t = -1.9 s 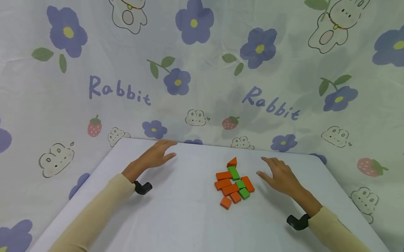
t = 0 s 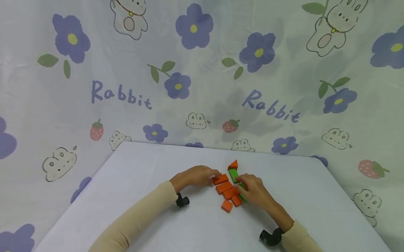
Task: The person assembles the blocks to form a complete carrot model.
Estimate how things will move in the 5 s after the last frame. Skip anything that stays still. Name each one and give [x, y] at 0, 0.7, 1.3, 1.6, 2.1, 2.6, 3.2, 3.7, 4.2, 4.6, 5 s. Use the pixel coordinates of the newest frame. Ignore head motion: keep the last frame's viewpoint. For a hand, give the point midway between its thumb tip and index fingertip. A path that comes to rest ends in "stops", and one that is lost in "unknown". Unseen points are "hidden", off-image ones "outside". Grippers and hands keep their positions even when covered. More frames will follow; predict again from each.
orange rectangular block: [220, 179] [220, 180] [211, 181] [197, 179] [189, 182] stops
orange rectangular block: [223, 187] [223, 187] [224, 188] [223, 188] [223, 188] [223, 188] [223, 188] [221, 183] [212, 180] [202, 179] [199, 181]
left hand: [214, 183] [216, 185] [210, 182] [196, 182] [189, 184] stops
right hand: [231, 186] [230, 189] [225, 187] [222, 188] [219, 192] [219, 193] [218, 193] [217, 187] [208, 181] [197, 182] [194, 183]

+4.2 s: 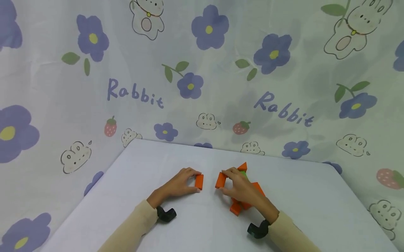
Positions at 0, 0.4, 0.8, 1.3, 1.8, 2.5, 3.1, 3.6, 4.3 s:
orange rectangular block: [221, 181] [211, 180] [208, 181] stops
right hand: [217, 182] [206, 182] [203, 183] [202, 184] [202, 184] [202, 184] [202, 184] [204, 183] [252, 186]

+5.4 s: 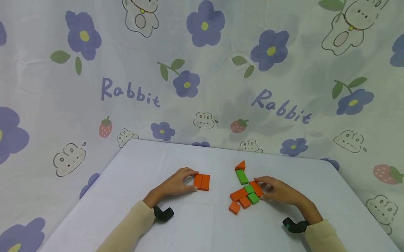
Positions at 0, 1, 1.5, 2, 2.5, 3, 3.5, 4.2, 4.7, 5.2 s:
orange rectangular block: [256, 188] [246, 173] [223, 172] [214, 181] stops
right hand: [255, 191] [244, 177] [220, 175] [210, 183] [209, 185] [209, 186] [209, 186] [211, 181] [228, 190] [235, 213]

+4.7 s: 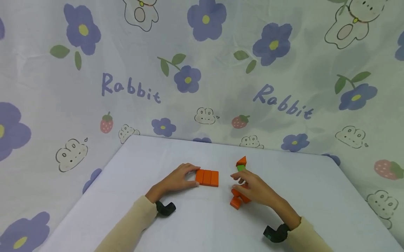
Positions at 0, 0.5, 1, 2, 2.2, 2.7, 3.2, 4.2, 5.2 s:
orange square block: [235, 203] [235, 203] [236, 203] [237, 210] [236, 210] [235, 210] [223, 195] [203, 187] [202, 188]
right hand: [229, 186] [236, 208] [234, 209] [236, 216] [234, 216] [233, 216] [221, 200] [200, 190] [200, 191]

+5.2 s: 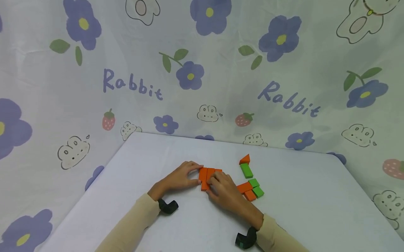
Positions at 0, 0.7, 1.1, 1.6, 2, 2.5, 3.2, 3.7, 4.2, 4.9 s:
right hand: [203, 190] [204, 191] [204, 190] [203, 190] [222, 187] [248, 199] [249, 204] [245, 200] stops

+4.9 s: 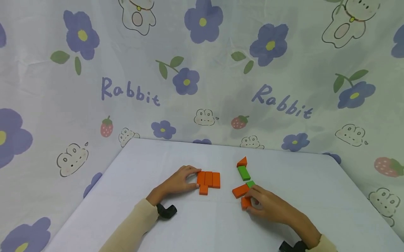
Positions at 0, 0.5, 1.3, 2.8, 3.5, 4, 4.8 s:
orange square block: [246, 202] [244, 190] [225, 182] [212, 189] stops
right hand: [245, 208] [243, 194] [223, 185] [208, 193] stops

